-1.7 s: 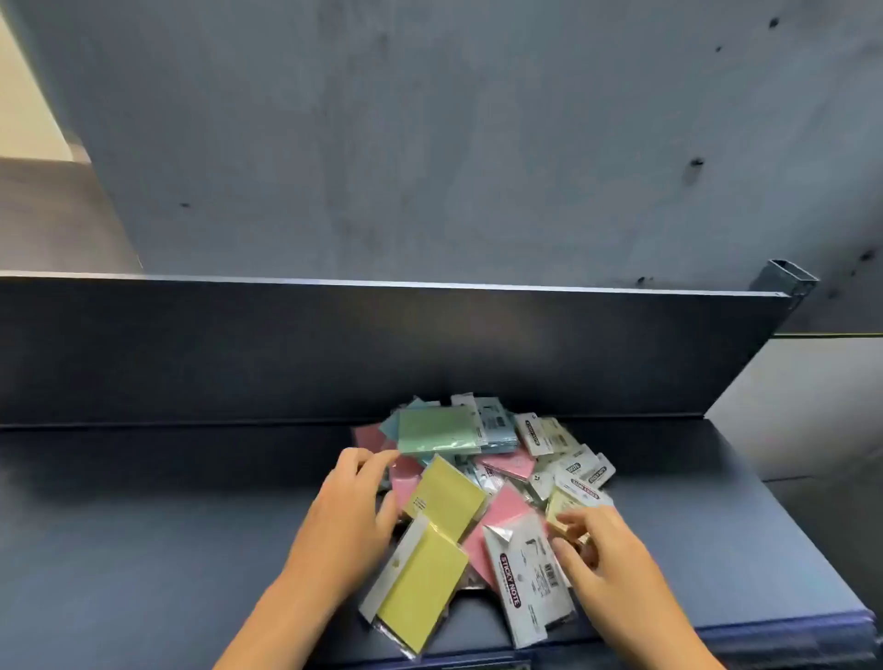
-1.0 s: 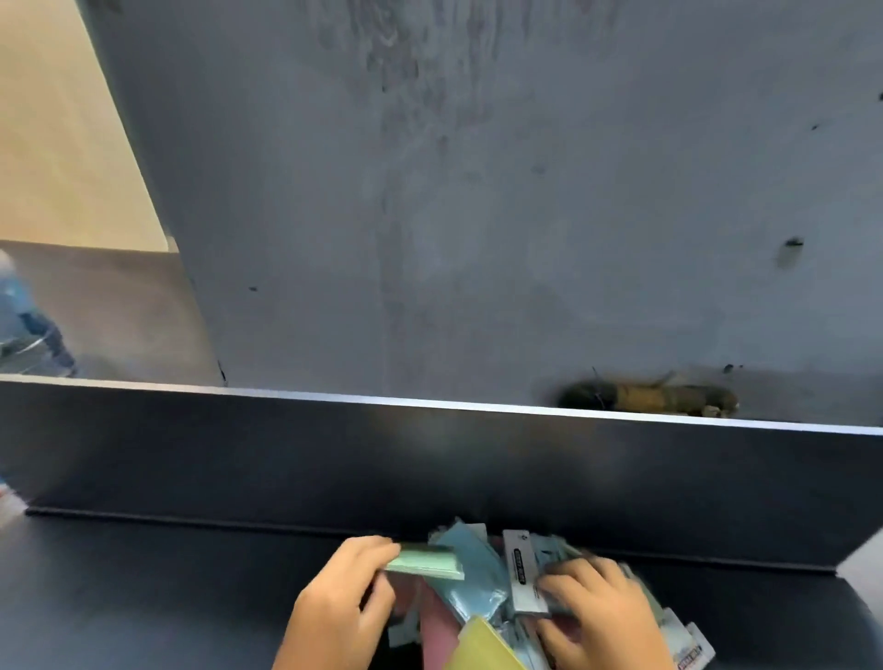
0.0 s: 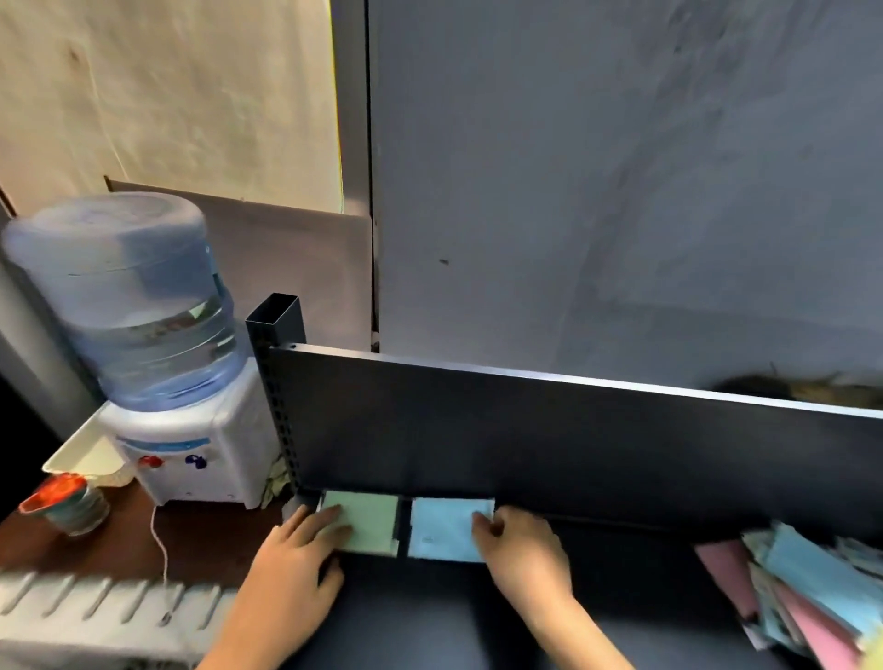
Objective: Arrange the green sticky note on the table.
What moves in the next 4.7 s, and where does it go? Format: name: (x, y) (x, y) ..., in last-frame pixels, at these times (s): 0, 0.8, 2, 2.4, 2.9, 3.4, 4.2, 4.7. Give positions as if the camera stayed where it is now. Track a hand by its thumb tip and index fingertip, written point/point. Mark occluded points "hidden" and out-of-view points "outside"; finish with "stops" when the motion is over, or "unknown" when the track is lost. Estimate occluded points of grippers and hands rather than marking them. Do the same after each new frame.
wide blue sticky note pack: (450, 528) (512, 543) (512, 543) (512, 543) hidden hidden hidden hidden
wide blue sticky note pack: (825, 577) (825, 577) (642, 549) (438, 537) (451, 531) (459, 537) stops
square yellow sticky note pack: outside outside outside (685, 567) (545, 541) stops
wide pink sticky note pack: (821, 629) (821, 629) (821, 629) (821, 629) (821, 629) (821, 629) (806, 613) (728, 597)
small blue sticky note pack: hidden hidden (835, 585) (835, 585) (835, 585) (817, 586) (854, 571) (826, 549)
left hand: (326, 577)/(345, 553) (708, 623)/(720, 610) (633, 548)/(628, 543) (425, 537)/(421, 542) (443, 521)/(403, 537) (664, 593)/(646, 587) (812, 650)/(811, 669) (710, 618)/(729, 632)
right hand: (480, 514)/(498, 549) outside outside (694, 569)/(701, 554) (550, 540)/(569, 505) (842, 580)/(836, 583) (880, 591)/(860, 573) (861, 583)/(847, 561)

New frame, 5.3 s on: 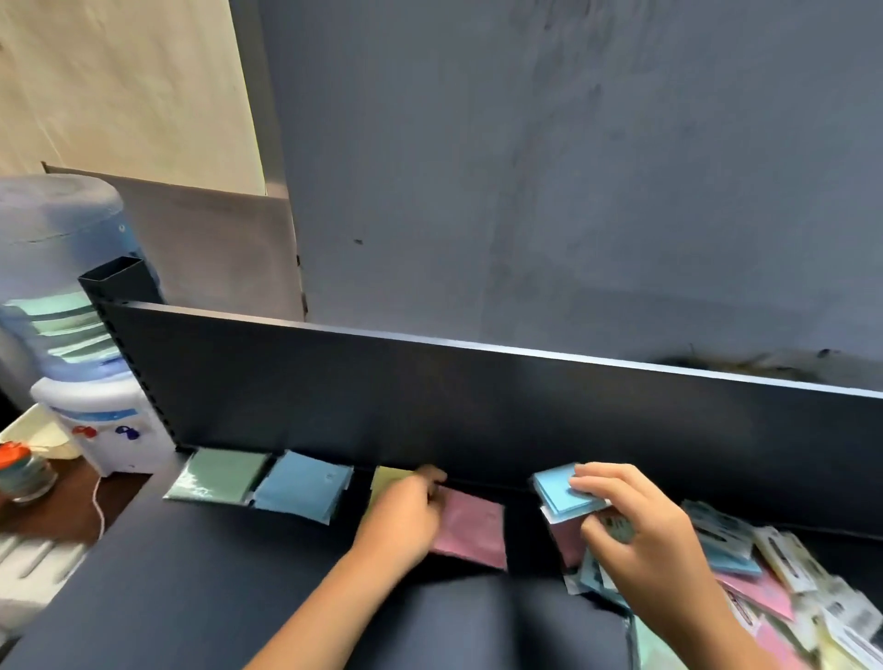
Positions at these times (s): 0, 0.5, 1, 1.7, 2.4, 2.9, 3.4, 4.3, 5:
wide pink sticky note pack: (469, 526) (489, 516) stops
small blue sticky note pack: (568, 490) (395, 472) (299, 473) (299, 473) (299, 473) (299, 473) (299, 473) (299, 473) hidden
square green sticky note pack: (618, 518) (618, 518) (618, 518) (628, 517) (584, 495) (501, 499) (380, 482) (225, 472) (217, 468)
square blue sticky note pack: (719, 531) (719, 531) (719, 531) (719, 531) (691, 540) (616, 488) (475, 477) (313, 441) (311, 459)
left hand: (439, 491)/(445, 471) (258, 478)/(273, 462) (254, 496)/(271, 467) (665, 594)/(662, 538) (578, 490)/(593, 495) (480, 511)/(502, 493) (344, 489)/(363, 476) (189, 467)/(173, 465) (328, 471)/(334, 455)
right hand: (590, 522)/(574, 496) (408, 498)/(393, 477) (321, 512)/(336, 466) (780, 568)/(769, 563) (720, 548)/(702, 531) (649, 507)/(637, 485) (505, 492)/(483, 480) (334, 446)/(327, 432) (435, 474)/(432, 476)

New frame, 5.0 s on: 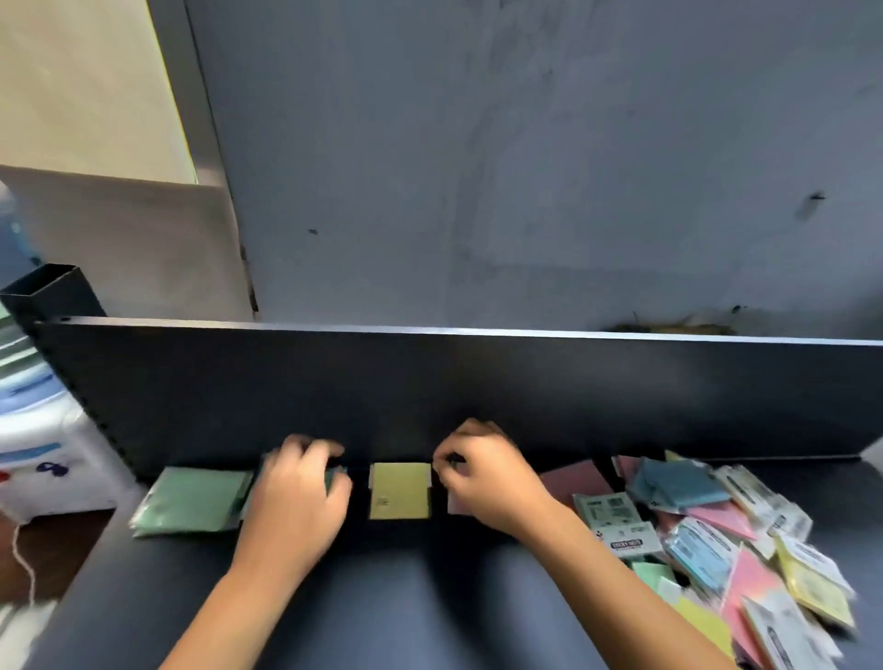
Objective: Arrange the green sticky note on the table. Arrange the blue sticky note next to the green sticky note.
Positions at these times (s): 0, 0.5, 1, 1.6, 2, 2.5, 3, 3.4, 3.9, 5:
square green sticky note pack: (607, 511) (620, 510) (601, 481) (509, 496) (497, 521) (272, 502) (213, 496) (197, 495) stops
square blue sticky note pack: (628, 540) (628, 540) (628, 540) (598, 530) (560, 465) (427, 474) (285, 485) (306, 484) stops
pink sticky note pack with white tab: (574, 481) (574, 481) (574, 481) (574, 481) (574, 481) (574, 481) (574, 481) (574, 481) (574, 481) (596, 499)
blue sticky note pack with label: (680, 482) (660, 487) (655, 481) (684, 482) (684, 482) (684, 482) (684, 482) (684, 482) hidden (654, 473)
left hand: (331, 478)/(334, 460) (635, 576)/(622, 515) (605, 479)/(609, 485) (504, 497)/(512, 493) (483, 519)/(473, 513) (242, 489)/(227, 481) (180, 469)/(166, 480) (283, 463)/(279, 448) (546, 515)/(534, 503) (587, 564)/(596, 529)
right hand: (443, 464)/(438, 466) (686, 475)/(676, 470) (668, 480)/(653, 474) (614, 555)/(592, 511) (572, 460)/(569, 456) (462, 454)/(452, 462) (316, 483)/(329, 502) (365, 476)/(378, 495) (645, 471)/(659, 488) (688, 473)/(664, 470)

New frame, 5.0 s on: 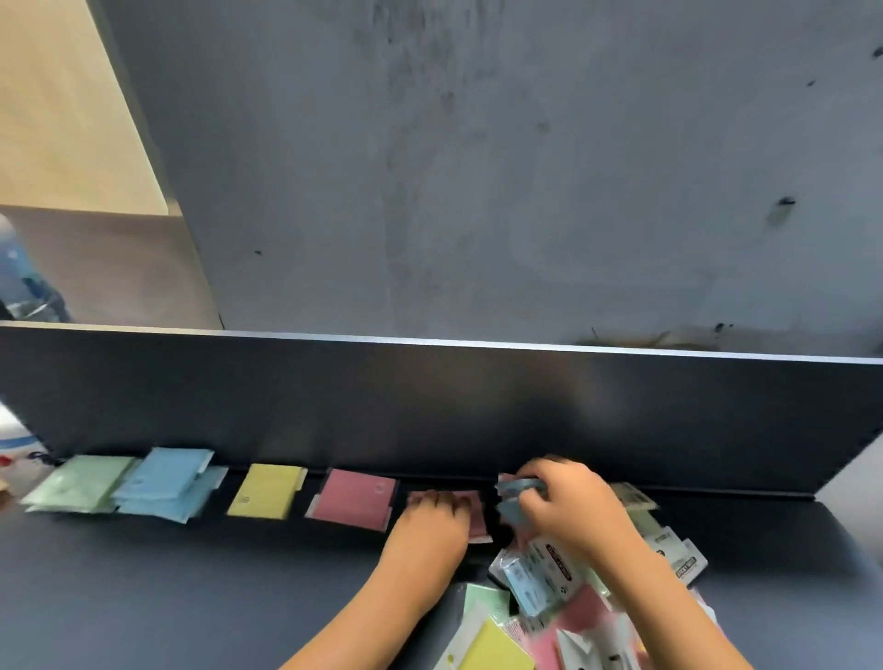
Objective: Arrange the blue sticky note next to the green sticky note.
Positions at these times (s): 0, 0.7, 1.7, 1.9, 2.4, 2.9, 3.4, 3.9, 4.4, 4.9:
pink sticky note pack with white tab: (462, 514) (357, 486) (348, 499) stops
blue sticky note pack with label: (519, 490) (468, 469) (161, 473) (163, 475) (169, 467) stops
square pink sticky note pack: (576, 526) (576, 526) (576, 526) (576, 526) (576, 526) (576, 526) (552, 496) (397, 475) (349, 496) (349, 496)
small yellow sticky note pack: hidden (597, 484) (597, 484) (597, 484) (597, 484) (597, 484) (610, 486) (543, 457) (363, 468) (250, 490)
left hand: (429, 580)/(445, 544) (342, 471)/(350, 452) (47, 513)/(54, 497) (62, 521)/(67, 504) (229, 480)/(245, 456) (514, 508)/(496, 501) (536, 497)/(545, 496) (384, 464)/(376, 453) (260, 472)/(258, 447) (163, 495)/(169, 480)
right hand: (529, 489)/(517, 486) (467, 465)/(468, 452) (160, 476)/(154, 495) (148, 479)/(159, 515) (320, 466)/(332, 481) (622, 491)/(604, 485) (627, 507)/(612, 468) (552, 460)/(548, 452) (373, 446)/(369, 455) (264, 468)/(292, 457)

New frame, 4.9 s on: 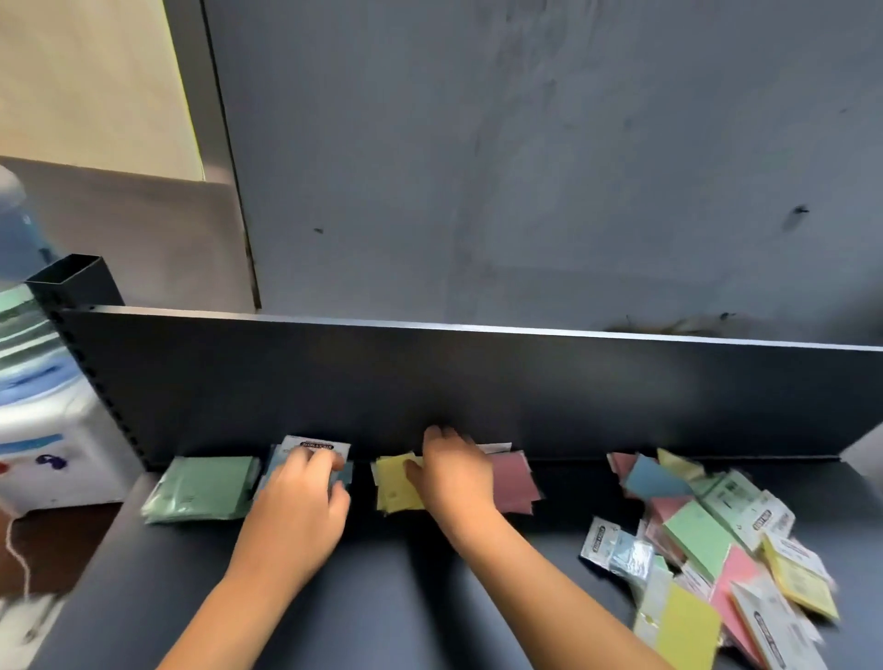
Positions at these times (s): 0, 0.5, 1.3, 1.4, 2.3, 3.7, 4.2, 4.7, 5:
small blue sticky note pack: (617, 550) (617, 550) (606, 510) (591, 501) (306, 498) (310, 460) (296, 463) stops
blue sticky note pack: (654, 479) (642, 481) (625, 484) (624, 487) (376, 467) (339, 464) stops
small pink sticky note pack: hidden hidden hidden hidden (644, 513) (644, 513) (644, 513) (660, 497) (658, 498)
left hand: (332, 494)/(336, 478) (529, 527)/(523, 506) (626, 532)/(599, 486) (613, 522)/(589, 486) (319, 530)/(302, 484) (303, 466)/(284, 443) (567, 490)/(555, 483) (675, 488)/(653, 523) (638, 478)/(641, 478)
right hand: (411, 460)/(433, 448) (603, 458)/(618, 474) (627, 478)/(625, 457) (624, 476)/(622, 464) (406, 454)/(399, 453) (448, 435)/(457, 442) (642, 448)/(632, 452) (729, 477)/(710, 481) (655, 466)/(656, 467)

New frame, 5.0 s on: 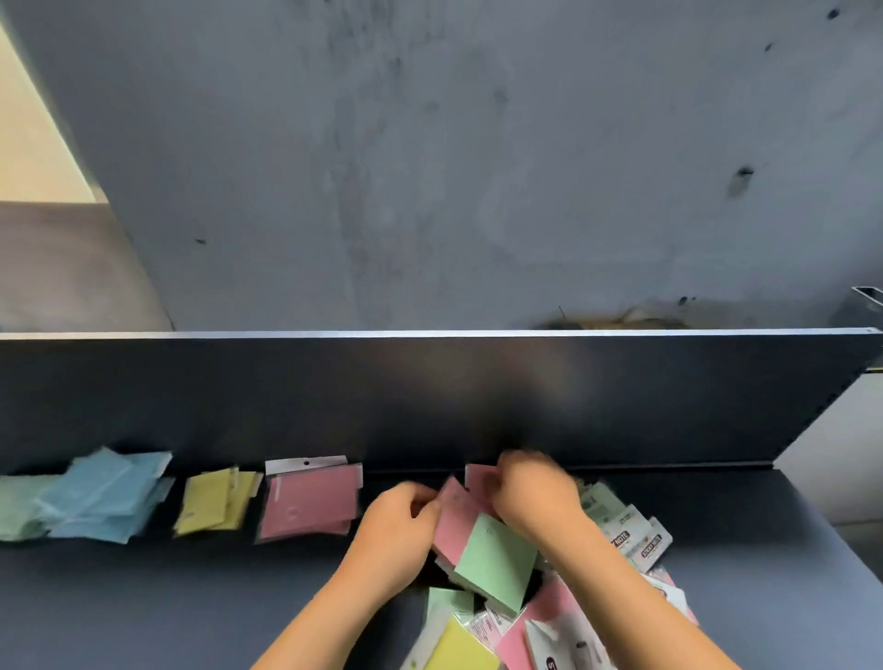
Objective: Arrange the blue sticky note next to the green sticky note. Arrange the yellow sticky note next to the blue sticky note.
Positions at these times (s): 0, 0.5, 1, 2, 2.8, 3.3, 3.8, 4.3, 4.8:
small pink sticky note pack: (455, 518) (308, 472) (313, 499) (250, 502) hidden hidden hidden hidden hidden
square pink sticky note pack: (481, 482) (467, 475) (426, 433) (268, 486) (298, 495) stops
square green sticky note pack: (495, 560) (495, 560) (495, 560) (495, 560) (496, 563) (473, 528) (371, 503) (120, 463) (1, 483)
wide yellow sticky note pack: (544, 491) (544, 491) (544, 491) (544, 491) (536, 499) (516, 496) (426, 455) (212, 475) (191, 497)
left hand: (436, 495)/(446, 494) (279, 471)/(289, 460) (267, 523)/(270, 499) (230, 479)/(241, 464) (476, 560)/(495, 502) (489, 571)/(456, 512) (354, 509)/(357, 507) (92, 476)/(104, 470) outside
right hand: (491, 478)/(503, 479) (464, 484)/(488, 469) (430, 425)/(448, 455) (273, 463)/(299, 469) (532, 512)/(554, 470) (524, 494)/(522, 457) (436, 433)/(446, 440) (237, 452)/(252, 468) (209, 476)/(240, 456)

